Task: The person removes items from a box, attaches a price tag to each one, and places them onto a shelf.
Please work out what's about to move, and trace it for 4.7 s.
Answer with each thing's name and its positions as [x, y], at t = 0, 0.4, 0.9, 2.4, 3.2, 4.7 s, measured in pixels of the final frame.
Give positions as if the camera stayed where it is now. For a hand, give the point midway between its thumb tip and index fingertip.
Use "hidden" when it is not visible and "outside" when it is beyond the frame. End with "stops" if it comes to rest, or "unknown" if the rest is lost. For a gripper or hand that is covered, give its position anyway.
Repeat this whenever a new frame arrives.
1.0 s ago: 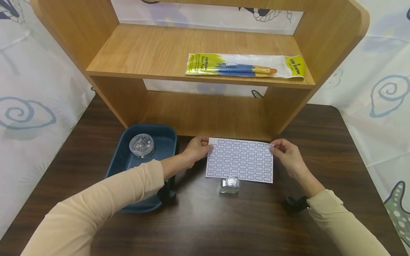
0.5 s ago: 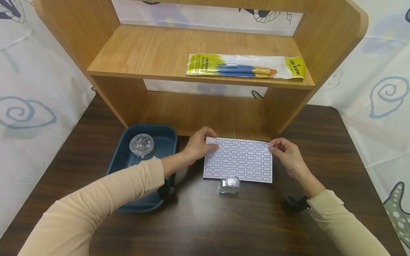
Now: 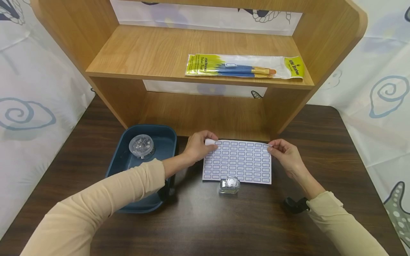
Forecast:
small blue-bordered price sticker: [218, 142] [218, 143] [216, 140] [230, 159] hidden hidden
left hand: [211, 143] [212, 143] [208, 141] [219, 160] [223, 191] [222, 193]
right hand: [262, 148] [263, 148] [261, 147] [232, 159] [231, 192] [230, 192]

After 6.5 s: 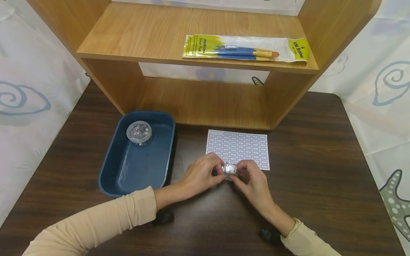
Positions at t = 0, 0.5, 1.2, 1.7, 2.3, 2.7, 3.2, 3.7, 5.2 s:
clear glass perfume bottle: [229, 171] [229, 171] [229, 172] [229, 172] [229, 172] [228, 174] [224, 166] [206, 138] [144, 31]
small blue-bordered price sticker: hidden hidden hidden hidden hidden hidden hidden [208, 139] [142, 26]
left hand: [217, 177] [218, 175] [221, 170] [222, 171] [221, 171] [220, 173] [215, 165] [194, 134] [128, 19]
right hand: [229, 174] [233, 172] [309, 100] [304, 84] [297, 84] stops

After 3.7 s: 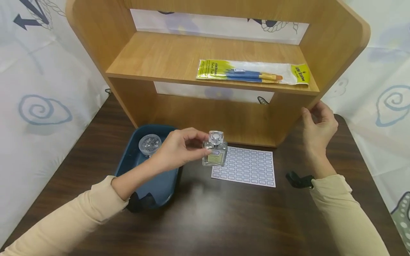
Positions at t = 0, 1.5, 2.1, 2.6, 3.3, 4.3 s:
clear glass perfume bottle: [215, 151] [164, 56] stops
small blue-bordered price sticker: [216, 152] [163, 52] stops
left hand: [204, 147] [153, 46] [152, 44] [152, 44] [135, 47] [126, 111]

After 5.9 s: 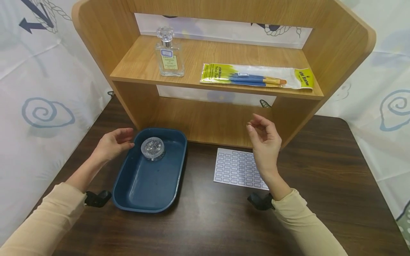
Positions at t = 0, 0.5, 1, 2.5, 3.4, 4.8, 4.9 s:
round clear container of metal pieces: [152, 149] [152, 149] [152, 149] [152, 148] [152, 149] [174, 142] [183, 142]
right hand: [245, 122] [212, 128] [182, 136] [148, 146] [149, 148] [171, 142] [181, 143]

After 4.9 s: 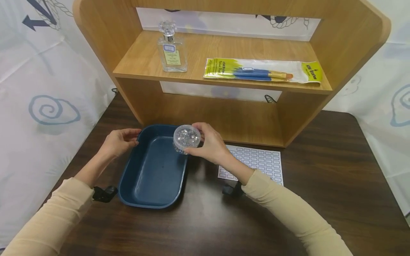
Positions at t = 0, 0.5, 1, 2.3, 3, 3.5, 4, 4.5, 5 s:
round clear container of metal pieces: [186, 139] [232, 164] [244, 188] [249, 193] stops
left hand: [135, 137] [135, 137] [135, 137] [135, 137] [135, 137] [135, 137] [135, 137] [139, 129] [203, 145]
right hand: [184, 139] [229, 164] [242, 187] [247, 192] [256, 177] [275, 158] stops

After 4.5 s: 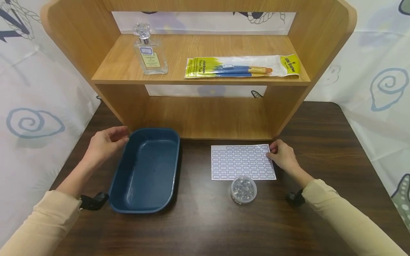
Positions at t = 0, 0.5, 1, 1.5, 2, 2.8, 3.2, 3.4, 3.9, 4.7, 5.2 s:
left hand: [126, 135] [192, 146] [204, 153] [209, 152] [207, 151] [210, 138] [216, 144] stops

